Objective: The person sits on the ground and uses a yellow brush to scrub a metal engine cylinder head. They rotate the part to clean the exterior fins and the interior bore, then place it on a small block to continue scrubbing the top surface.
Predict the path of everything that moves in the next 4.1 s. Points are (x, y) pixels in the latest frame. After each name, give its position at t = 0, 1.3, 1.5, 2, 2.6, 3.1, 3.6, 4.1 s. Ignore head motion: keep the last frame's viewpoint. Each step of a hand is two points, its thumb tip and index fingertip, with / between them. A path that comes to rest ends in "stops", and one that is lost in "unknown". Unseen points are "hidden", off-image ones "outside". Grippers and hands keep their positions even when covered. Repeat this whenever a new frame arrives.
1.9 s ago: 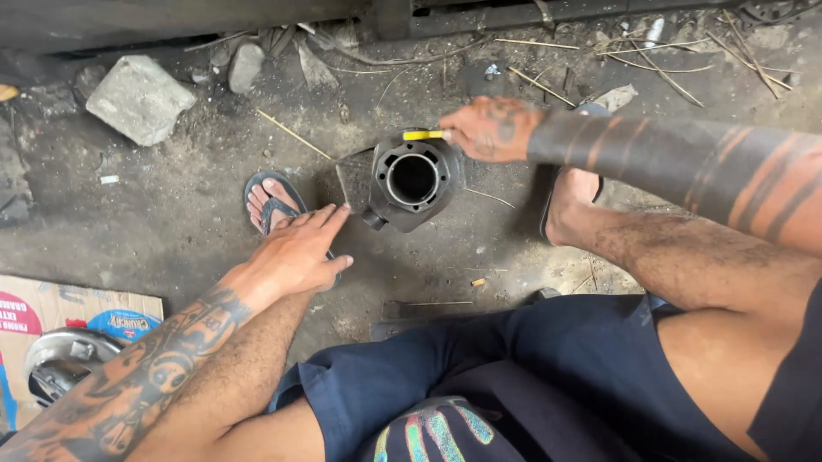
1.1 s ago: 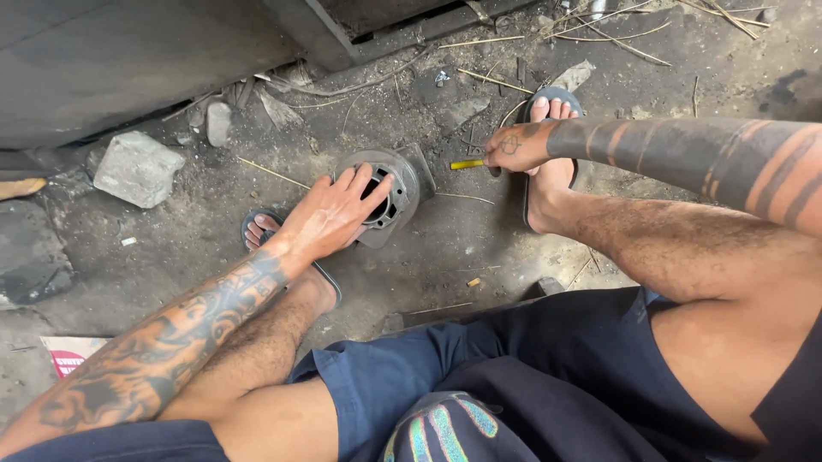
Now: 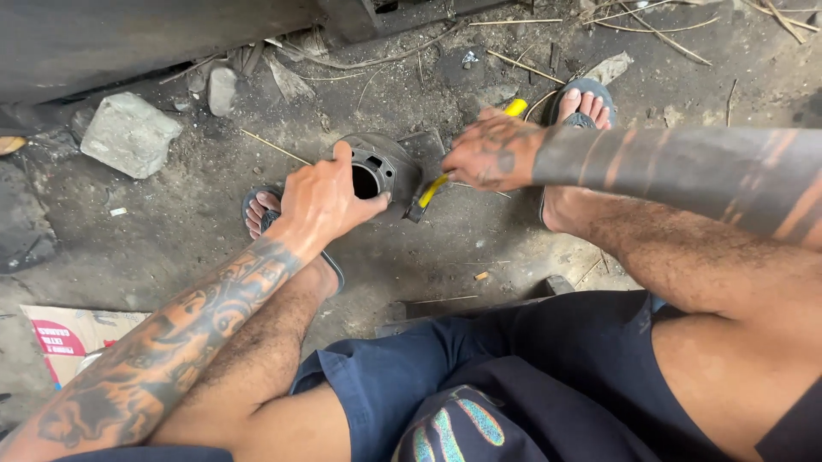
yellow wire brush: (469, 154) (466, 167) (444, 162) (430, 168) (457, 172) (438, 167) (473, 177) (490, 166)
left hand: (389, 201)/(343, 176) (360, 235)/(332, 164) (351, 236)/(331, 175) (336, 262)/(321, 192) (355, 246)/(321, 179) (370, 220)/(333, 166) (374, 217)/(348, 158) (382, 208)/(351, 166)
right hand: (454, 176)/(457, 179) (437, 159)/(445, 170) (418, 155)/(426, 163) (401, 158)/(408, 164) (429, 163)/(438, 176) (408, 156)/(421, 172) (447, 165)/(455, 185) (480, 159)/(488, 176)

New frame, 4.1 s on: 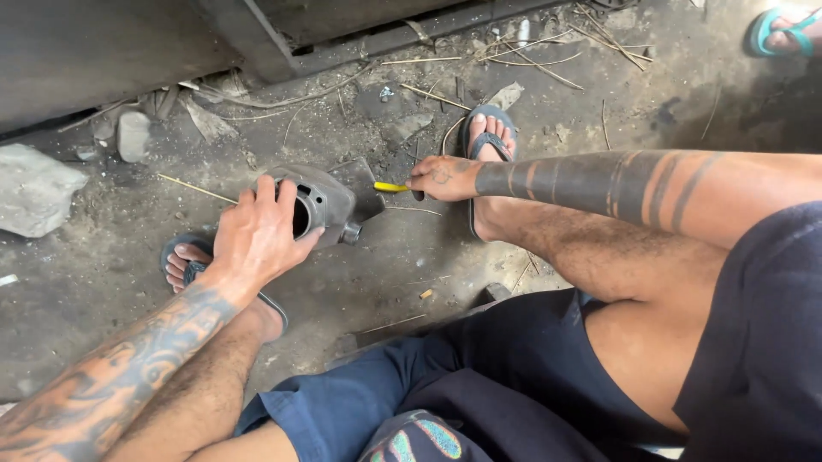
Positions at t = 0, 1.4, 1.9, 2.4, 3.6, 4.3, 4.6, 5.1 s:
yellow wire brush: (417, 187) (402, 137) (367, 144) (455, 139) (448, 116) (392, 193) (381, 201) (355, 141)
metal engine cylinder: (312, 208) (313, 225) stops
left hand: (318, 235)/(281, 196) (312, 240)/(313, 204) (314, 250)/(298, 178) (276, 286)/(244, 215) (330, 276)/(321, 223) (297, 255)/(287, 196) stops
right hand: (407, 182)/(417, 197) (388, 133)/(403, 141) (364, 113)/(386, 123) (439, 158)/(449, 155) (436, 134)/(445, 131) (368, 188)/(367, 192) (352, 188)/(352, 196) (334, 132)/(335, 144)

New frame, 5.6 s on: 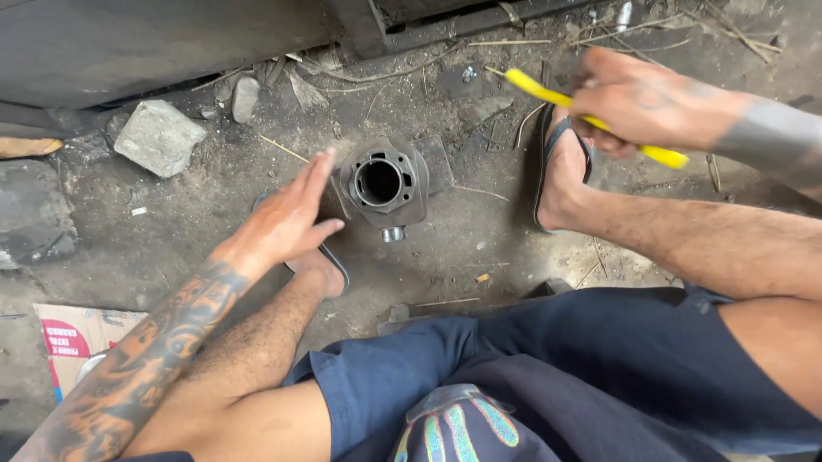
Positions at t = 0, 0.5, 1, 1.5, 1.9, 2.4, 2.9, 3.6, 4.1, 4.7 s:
yellow wire brush: (593, 118) (621, 206) (484, 245) (477, 254) (454, 223) (437, 196) (430, 175) (443, 202) (450, 209) (461, 199)
metal engine cylinder: (383, 185) (383, 185) (383, 185) (383, 185) (383, 185) (384, 184) (385, 180) (389, 184) (396, 183) (400, 173)
left hand: (344, 228)/(333, 146) (255, 211)/(224, 137) (239, 408)/(210, 322) (321, 273)/(320, 202) (362, 229)/(375, 175) (363, 202)/(389, 171) (366, 200)/(363, 187) (387, 212)/(395, 153) (394, 191)/(392, 150) (404, 196)/(388, 144)
right hand: (573, 110)/(576, 114) (611, 220)/(612, 207) (484, 242)/(484, 220) (479, 246)/(475, 229) (449, 226)/(443, 207) (432, 201)/(430, 186) (428, 185)/(427, 172) (438, 206)/(434, 189) (444, 214)/(440, 198) (456, 199)/(444, 178)

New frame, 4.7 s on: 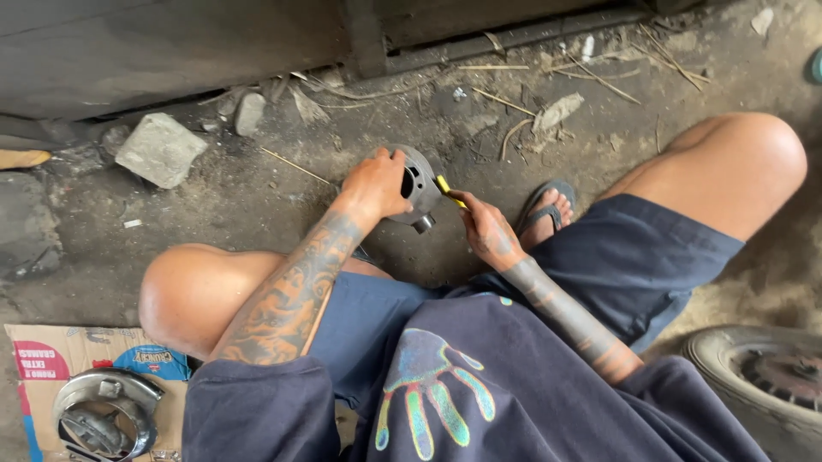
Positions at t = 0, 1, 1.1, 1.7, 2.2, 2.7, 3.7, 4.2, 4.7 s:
yellow wire brush: (465, 209) (455, 183) (460, 188) (447, 175) (461, 186) (462, 182) (501, 198) (450, 189) (447, 178)
left hand: (412, 208)/(396, 160) (399, 198)/(382, 181) (399, 198)/(382, 184) (398, 193)/(382, 174) (395, 196)/(381, 173) (411, 207)/(385, 176) (399, 215)/(381, 167) (384, 209)/(361, 180) (330, 172)/(284, 139)
right hand: (461, 210)/(449, 191) (443, 179)/(432, 165) (451, 186)/(440, 172) (441, 176)/(428, 163) (452, 184)/(440, 176) (457, 184)/(444, 176) (484, 201)/(470, 180) (442, 191)/(428, 172) (437, 173)/(417, 157)

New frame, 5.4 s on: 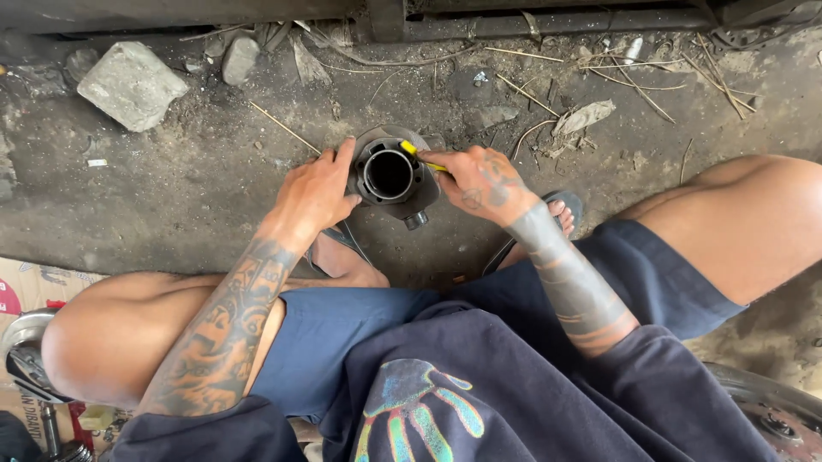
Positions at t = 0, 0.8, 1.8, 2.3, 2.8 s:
yellow wire brush: (452, 176) (454, 218) (458, 214) (454, 215) (455, 206)
left hand: (357, 203)/(348, 143) (376, 205)/(384, 147) (377, 208)/(381, 148) (376, 206)/(380, 149) (371, 210)/(371, 156)
right hand: (442, 172)/(422, 157) (443, 210)/(437, 189) (449, 210)/(442, 188) (440, 211)/(440, 191) (447, 201)/(438, 180)

